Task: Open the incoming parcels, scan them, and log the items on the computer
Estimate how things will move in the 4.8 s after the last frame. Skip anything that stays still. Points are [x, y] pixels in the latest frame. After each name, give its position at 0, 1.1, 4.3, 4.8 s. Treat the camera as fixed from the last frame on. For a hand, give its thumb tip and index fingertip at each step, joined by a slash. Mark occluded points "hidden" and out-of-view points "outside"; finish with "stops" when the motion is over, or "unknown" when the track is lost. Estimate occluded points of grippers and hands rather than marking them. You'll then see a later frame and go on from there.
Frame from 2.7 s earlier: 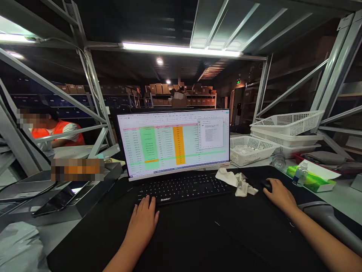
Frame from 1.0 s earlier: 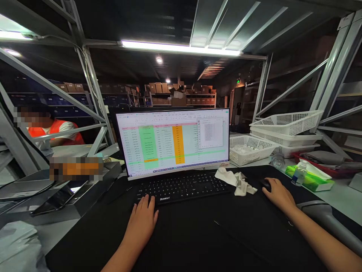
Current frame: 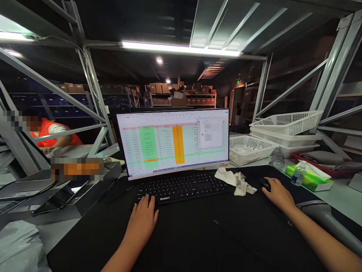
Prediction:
light grey plastic mailer bag: [20, 249] [20, 249] outside outside
black utility knife: [232, 235] [232, 235] [232, 235] [230, 218]

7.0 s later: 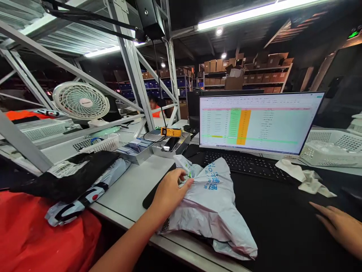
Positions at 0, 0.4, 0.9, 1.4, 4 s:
light grey plastic mailer bag: [206, 204] [206, 209] [202, 214] [190, 211] [203, 227]
grey item in clear plastic wrap: hidden hidden hidden [197, 196] [254, 179]
left hand: [193, 179]/[189, 178] [211, 185]/[210, 183] [211, 189]/[211, 188] [158, 177]/[158, 179] [194, 230]/[172, 177]

